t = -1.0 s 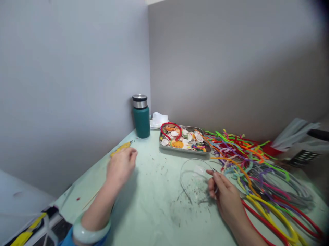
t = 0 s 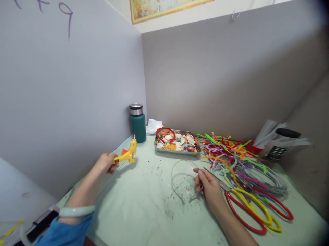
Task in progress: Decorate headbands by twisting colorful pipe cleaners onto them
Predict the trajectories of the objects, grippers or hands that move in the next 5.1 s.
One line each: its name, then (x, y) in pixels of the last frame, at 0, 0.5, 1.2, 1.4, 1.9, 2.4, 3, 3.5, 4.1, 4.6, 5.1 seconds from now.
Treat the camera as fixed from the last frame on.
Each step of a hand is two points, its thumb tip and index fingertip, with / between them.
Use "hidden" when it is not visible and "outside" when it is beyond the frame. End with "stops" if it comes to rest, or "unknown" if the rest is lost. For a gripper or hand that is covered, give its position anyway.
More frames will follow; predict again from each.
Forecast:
thin gray plain headband: (186, 177) (186, 177) (186, 178) (187, 178) (193, 164) (192, 163) (190, 168) (190, 164) (191, 165) (201, 202) (193, 199)
right hand: (199, 171)/(194, 171) (198, 171)/(193, 171) (199, 170)/(194, 171) (201, 170)/(195, 171) (207, 167)/(201, 167) (204, 170)/(197, 171) (202, 170)/(196, 170) (201, 169)/(195, 169) (202, 169)/(196, 171) (176, 142)/(175, 144) (170, 129)/(170, 132)

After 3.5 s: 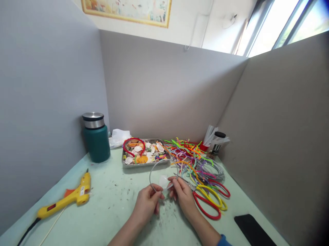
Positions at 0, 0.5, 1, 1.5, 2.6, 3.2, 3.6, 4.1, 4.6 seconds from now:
thin gray plain headband: (164, 177) (165, 178) (178, 216) (171, 215) (172, 225) (172, 225) (172, 225) hidden hidden
red decorated headband: (134, 146) (134, 146) (134, 146) (134, 143) (150, 164) (143, 163) (152, 174) (146, 202) (148, 199)
left hand: (162, 191)/(162, 191) (167, 197)/(169, 197) (165, 210)/(174, 211) (163, 211)/(175, 210) (144, 170)/(145, 169) (139, 170)/(140, 171) (144, 173)/(144, 175) (145, 173)/(146, 177) unknown
right hand: (174, 180)/(168, 181) (176, 180)/(169, 182) (148, 155)/(147, 158) (140, 141)/(140, 143) (160, 168)/(159, 169) (164, 161)/(159, 162) (152, 158)/(152, 156) (143, 145)/(143, 143) (142, 153)/(139, 149)

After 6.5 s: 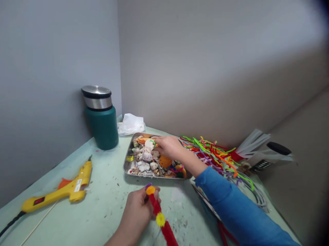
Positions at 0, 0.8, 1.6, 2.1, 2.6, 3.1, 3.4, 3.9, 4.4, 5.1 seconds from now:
red decorated headband: (161, 220) (163, 218) (159, 221) (160, 221) (159, 221) (159, 221) (159, 221) (159, 220) (161, 220) (160, 190)
left hand: (162, 191)/(161, 195) (160, 192)/(160, 198) (160, 191)/(161, 195) (160, 190)/(161, 197) (159, 190)/(160, 198) (159, 189)/(161, 197) (159, 190)/(161, 197) (159, 190)/(161, 194) (161, 190)/(160, 193) (156, 184)/(155, 190)
right hand: (157, 148)/(155, 145) (132, 158)/(135, 158) (152, 164)/(151, 163) (150, 168)/(148, 162) (143, 152)/(148, 151) (147, 151)/(152, 151) (140, 154)/(146, 155) (137, 171)/(131, 170) (162, 166)/(162, 168) (180, 218)/(178, 217)

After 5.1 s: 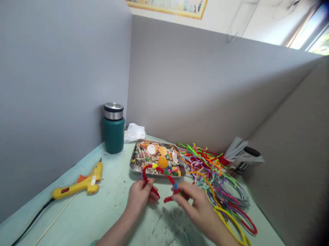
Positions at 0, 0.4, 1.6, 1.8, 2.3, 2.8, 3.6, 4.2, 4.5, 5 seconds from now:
red decorated headband: (159, 181) (147, 160) (142, 160) (142, 160) (142, 160) (142, 160) (141, 160) (153, 158) (170, 169) (171, 168)
left hand: (156, 178)/(155, 184) (138, 165)/(135, 161) (180, 220)/(181, 225) (178, 203)/(179, 204) (176, 202)/(173, 203) (174, 202)/(173, 208) (140, 167)/(138, 178) (145, 170)/(144, 177) (160, 181)/(158, 186) (167, 183)/(163, 187)
right hand: (174, 196)/(173, 198) (160, 159)/(160, 163) (197, 236)/(197, 244) (189, 209)/(188, 214) (181, 210)/(176, 212) (177, 215)/(173, 217) (177, 213)/(174, 218) (177, 213)/(173, 216) (178, 197)/(174, 192) (179, 185)/(174, 187)

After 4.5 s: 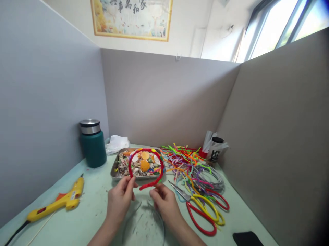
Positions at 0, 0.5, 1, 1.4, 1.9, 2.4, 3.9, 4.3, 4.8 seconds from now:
red decorated headband: (147, 168) (148, 168) (149, 170) (149, 171) (148, 174) (148, 175) (167, 162) (167, 161) (138, 151)
left hand: (135, 180)/(135, 185) (141, 180)/(140, 186) (143, 183)/(140, 188) (142, 182)/(141, 186) (142, 183)/(141, 188) (152, 191)/(148, 197) (144, 183)/(141, 180) (146, 186)/(143, 183) (143, 189)/(144, 191)
right hand: (151, 190)/(150, 188) (153, 180)/(151, 184) (152, 183)/(152, 187) (153, 183)/(153, 187) (155, 183)/(153, 189) (153, 184)/(152, 189) (166, 175)/(164, 179) (169, 174)/(168, 179) (144, 159)/(145, 164)

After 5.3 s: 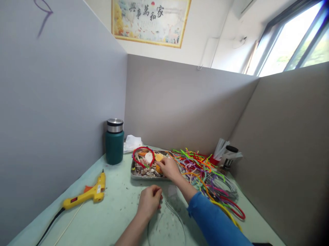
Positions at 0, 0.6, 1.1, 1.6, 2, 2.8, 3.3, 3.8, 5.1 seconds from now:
thin gray plain headband: (166, 224) (172, 243) (174, 240) (168, 225) (173, 218) (171, 209) (168, 209) (171, 215) (177, 227)
red decorated headband: (144, 156) (145, 158) (145, 158) (144, 156) (150, 138) (143, 151) (135, 151) (142, 152) (150, 154)
left hand: (161, 189)/(163, 193) (164, 208)/(166, 204) (164, 201)/(167, 201) (164, 201)/(166, 205) (164, 201)/(166, 205) (164, 201)/(167, 204) (164, 203)/(166, 205) (164, 202)/(165, 206) (167, 192)/(168, 200)
right hand: (158, 163)/(161, 169) (183, 222)/(183, 222) (168, 178)/(168, 181) (153, 159)/(155, 159) (158, 143)/(157, 143) (155, 148)/(153, 143) (140, 153)/(139, 153) (148, 160)/(146, 159) (174, 196)/(174, 203)

